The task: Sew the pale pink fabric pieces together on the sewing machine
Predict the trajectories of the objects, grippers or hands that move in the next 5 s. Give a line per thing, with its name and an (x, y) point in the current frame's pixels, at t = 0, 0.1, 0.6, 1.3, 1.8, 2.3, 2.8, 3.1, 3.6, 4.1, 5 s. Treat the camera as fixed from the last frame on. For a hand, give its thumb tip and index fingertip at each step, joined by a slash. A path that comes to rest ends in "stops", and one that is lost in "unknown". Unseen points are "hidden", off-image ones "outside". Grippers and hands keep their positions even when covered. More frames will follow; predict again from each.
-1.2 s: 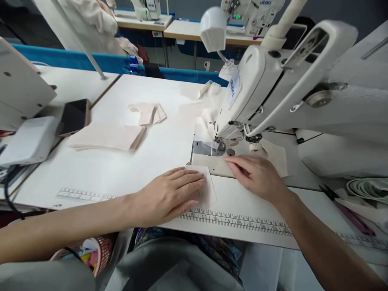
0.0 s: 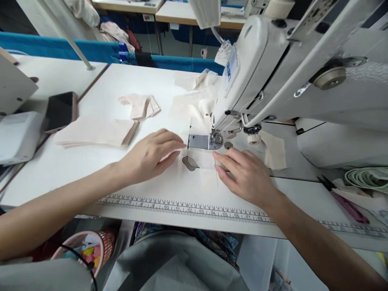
small pale pink fabric piece: (206, 168) (204, 167) (206, 166) (198, 160) stops
large pale pink fabric panel: (96, 131) (96, 131) (96, 131) (100, 137) (126, 177) (124, 184) (124, 186) (125, 184) (121, 190) (103, 191) (89, 186)
left hand: (179, 152)/(187, 148) (181, 164)/(191, 154) (160, 162)/(170, 154) (107, 132)/(107, 137) (155, 215)/(161, 183) (159, 224)/(159, 187) (154, 224)/(160, 194) (157, 224)/(164, 197) (152, 225)/(157, 201) (111, 214)/(106, 191) (109, 216)/(106, 190)
right hand: (219, 165)/(213, 155) (215, 169)/(210, 156) (217, 168)/(213, 156) (218, 167)/(211, 157) (220, 166)/(210, 158) (220, 172)/(205, 169) (205, 184)/(187, 175) (186, 188)/(165, 179) (190, 184)/(166, 176) (151, 183)/(133, 169) (125, 175)/(112, 165)

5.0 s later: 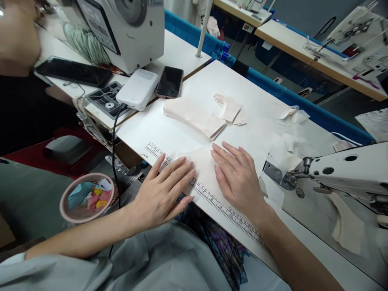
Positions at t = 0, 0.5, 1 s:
left hand: (190, 195)/(198, 172) (189, 191)/(197, 169) (199, 207)/(206, 182)
right hand: (216, 168)/(207, 153) (208, 167)/(199, 148) (217, 167)/(208, 148)

